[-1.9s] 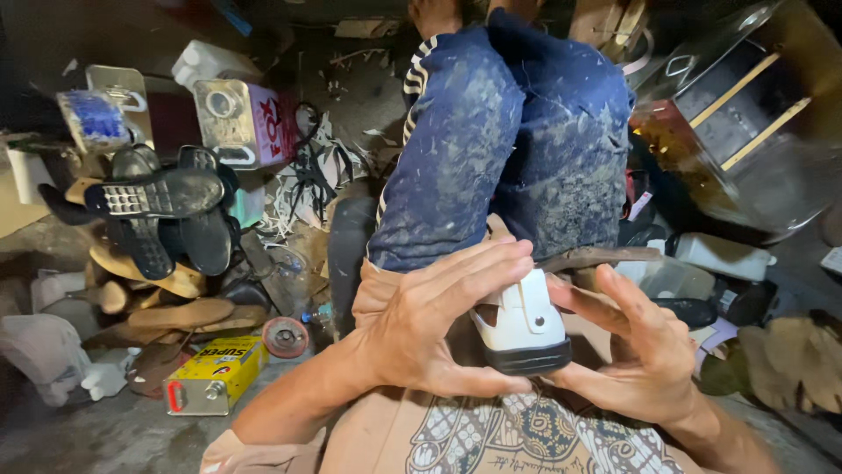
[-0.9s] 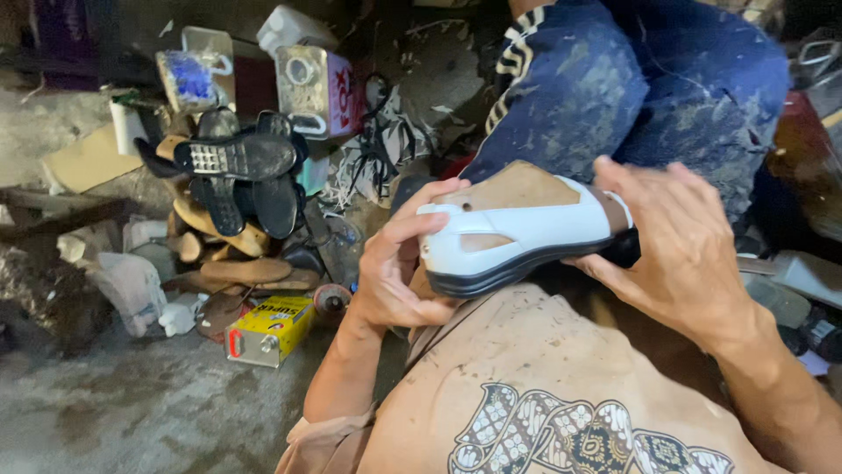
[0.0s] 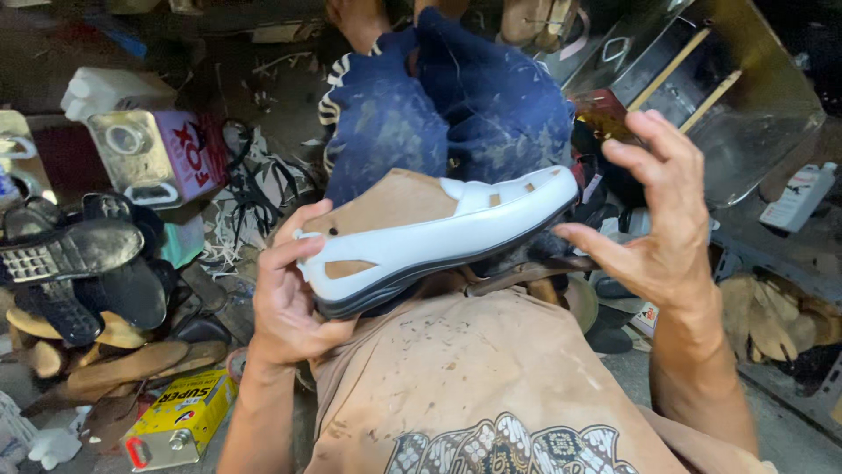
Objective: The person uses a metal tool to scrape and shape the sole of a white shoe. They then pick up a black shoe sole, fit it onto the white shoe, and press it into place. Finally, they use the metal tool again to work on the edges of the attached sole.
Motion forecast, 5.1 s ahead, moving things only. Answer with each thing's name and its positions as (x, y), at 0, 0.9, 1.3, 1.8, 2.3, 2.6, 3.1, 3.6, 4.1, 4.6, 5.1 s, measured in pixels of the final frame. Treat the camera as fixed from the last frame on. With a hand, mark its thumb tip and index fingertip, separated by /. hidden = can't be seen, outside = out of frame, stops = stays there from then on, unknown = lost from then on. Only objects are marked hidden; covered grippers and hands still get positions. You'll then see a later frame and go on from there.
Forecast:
white shoe with black sole on a wooden last: (434, 234) (445, 219) (446, 222) (443, 225) (448, 224) (448, 225) (454, 222) (459, 222) (463, 221) (456, 223) (456, 229)
left hand: (358, 309)/(318, 250) (493, 257)/(501, 180) (490, 260)/(503, 187) (493, 261)/(498, 187) (497, 263)/(505, 188) (497, 258)/(505, 189) (507, 253)/(509, 183) (500, 260)/(514, 190) (502, 254)/(512, 185) (497, 260)/(514, 188) (497, 268)/(512, 194)
right hand: (557, 233)/(612, 152) (541, 237)/(564, 229) (530, 238)/(562, 217) (529, 240)/(553, 209) (531, 236)/(562, 214) (538, 230)/(566, 240) (542, 232)/(569, 226) (545, 227)/(573, 216) (550, 227)/(572, 207) (546, 223)/(570, 219) (550, 224)/(571, 232)

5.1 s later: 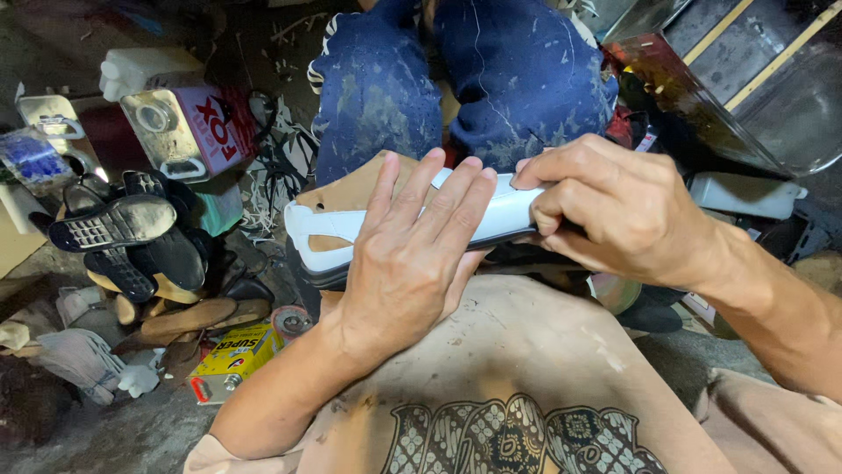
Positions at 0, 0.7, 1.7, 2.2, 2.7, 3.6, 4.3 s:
white shoe with black sole on a wooden last: (428, 219) (438, 216) (435, 217) (428, 232) (437, 227) (447, 236) (453, 250)
left hand: (480, 259)/(490, 181) (528, 253)/(511, 183) (547, 252)/(519, 186) (537, 266)/(515, 203) (520, 269)/(517, 203) (569, 271)/(546, 217) (569, 271)/(544, 228)
right hand: (531, 216)/(555, 226) (541, 251)/(565, 174) (535, 230)/(567, 228) (534, 239)/(561, 243) (533, 258)/(551, 247) (569, 271)/(606, 191) (564, 279)/(588, 217)

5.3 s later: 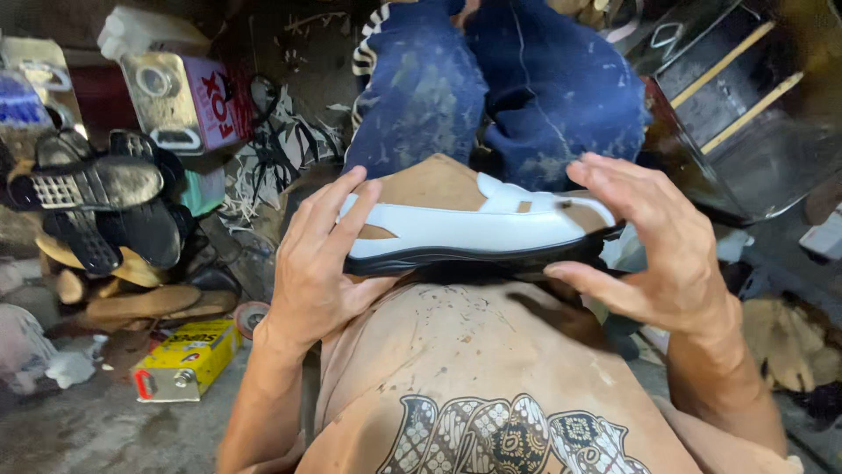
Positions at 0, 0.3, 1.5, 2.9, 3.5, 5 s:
white shoe with black sole on a wooden last: (474, 221) (455, 220) (531, 229) (426, 260) (427, 251) (469, 242)
left hand: (411, 270)/(377, 193) (400, 266)/(370, 193) (614, 291)/(612, 227) (388, 379)/(346, 300) (377, 374)/(342, 295) (435, 307)/(427, 211)
right hand: (546, 273)/(594, 185) (510, 270)/(562, 172) (598, 289)/(721, 191) (436, 332)/(463, 248) (440, 309)/(457, 223) (627, 272)/(648, 282)

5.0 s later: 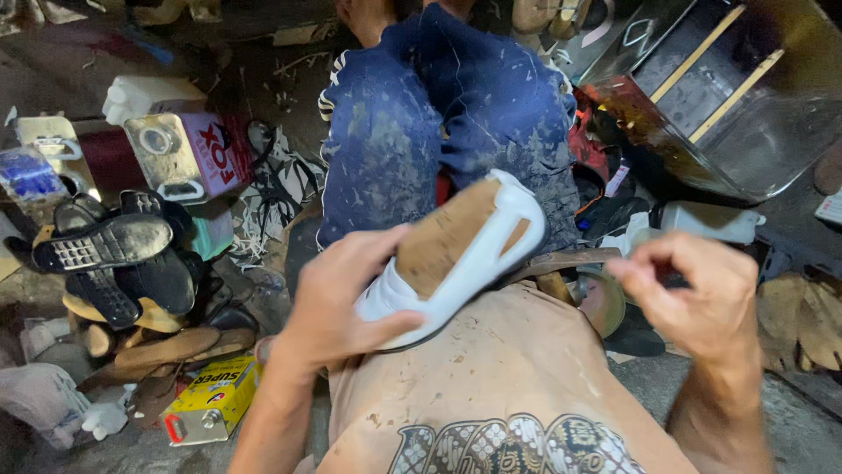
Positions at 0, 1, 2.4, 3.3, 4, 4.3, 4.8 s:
white shoe with black sole on a wooden last: (450, 261) (438, 171) (446, 161) (445, 165) stops
metal cobbler's hammer: (559, 262) (620, 279) (603, 354) (597, 337) (607, 309) (607, 323) (607, 288)
left hand: (424, 328)/(407, 236) (462, 172)/(408, 141) (426, 144)/(412, 116) (423, 149)/(406, 121) (430, 159)/(388, 124) (434, 161)/(398, 126) (440, 165)/(396, 131)
right hand: (611, 271)/(634, 277) (572, 264)/(570, 240) (548, 313)/(560, 283) (550, 311)/(557, 277) (542, 303)/(547, 274) (549, 299)/(558, 268) (543, 279)/(547, 261)

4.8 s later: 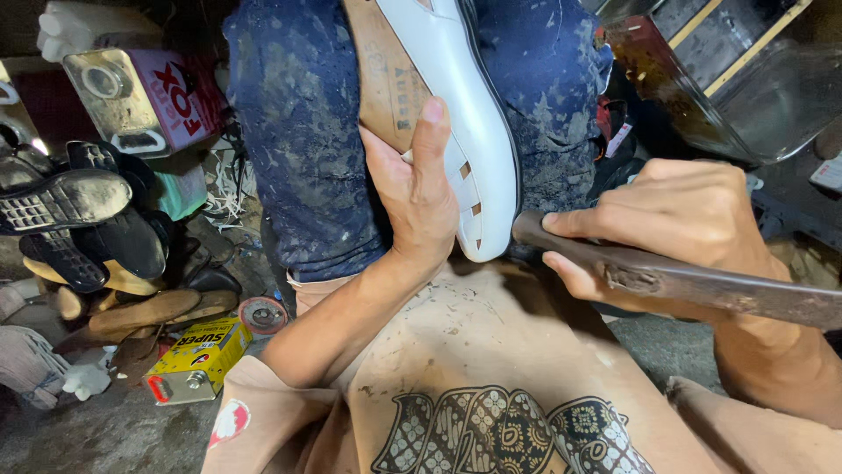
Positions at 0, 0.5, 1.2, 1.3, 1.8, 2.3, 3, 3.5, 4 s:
metal cobbler's hammer: (637, 276) (638, 298) (633, 258) (639, 274) (639, 274) (637, 244) (640, 249) (643, 245) (647, 218)
left hand: (431, 116)/(378, 72) (431, 117)/(387, 76) (435, 124)/(384, 84) (434, 123)/(390, 85) (441, 124)/(390, 79) (444, 130)/(397, 91) (446, 130)/(399, 87) (451, 133)/(409, 88) (453, 136)/(409, 87)
right hand: (549, 256)/(554, 235) (551, 263)/(562, 228) (548, 255)/(552, 230) (549, 258)/(557, 225) (555, 240)/(567, 212) (556, 240)/(558, 214) (556, 228)/(564, 205) (551, 228)/(561, 198) (553, 211)/(557, 186)

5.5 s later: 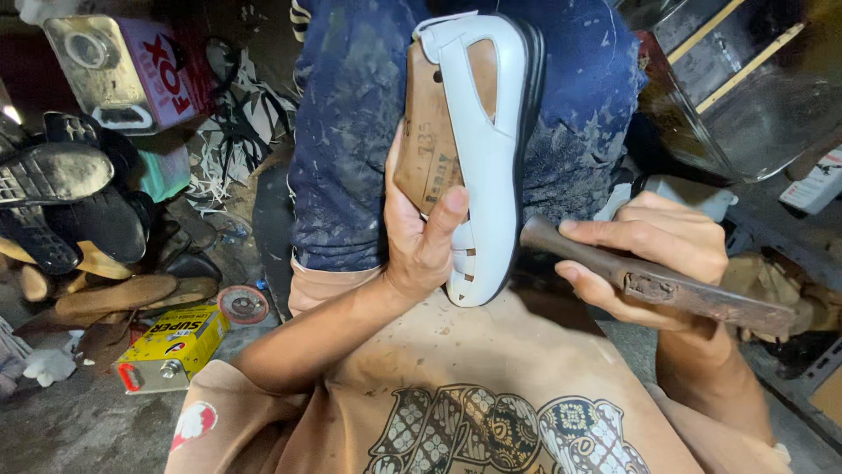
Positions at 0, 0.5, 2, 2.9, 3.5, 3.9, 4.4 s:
white shoe with black sole on a wooden last: (474, 155) (469, 156) (477, 156) (478, 156) (480, 178) (471, 170) (470, 155)
metal cobbler's hammer: (653, 284) (648, 259) (662, 254) (630, 258) (716, 227) (637, 265) (639, 233)
left hand: (455, 203)/(410, 127) (449, 206)/(409, 136) (457, 207)/(417, 135) (456, 206)/(420, 134) (491, 201)/(405, 88) (462, 148)/(429, 82) (462, 149)/(421, 81)
right hand: (560, 266)/(570, 233) (549, 252)/(557, 224) (558, 251)/(563, 218) (552, 221)/(574, 188) (601, 224)/(608, 186) (555, 227)/(578, 193) (546, 196)/(562, 177)

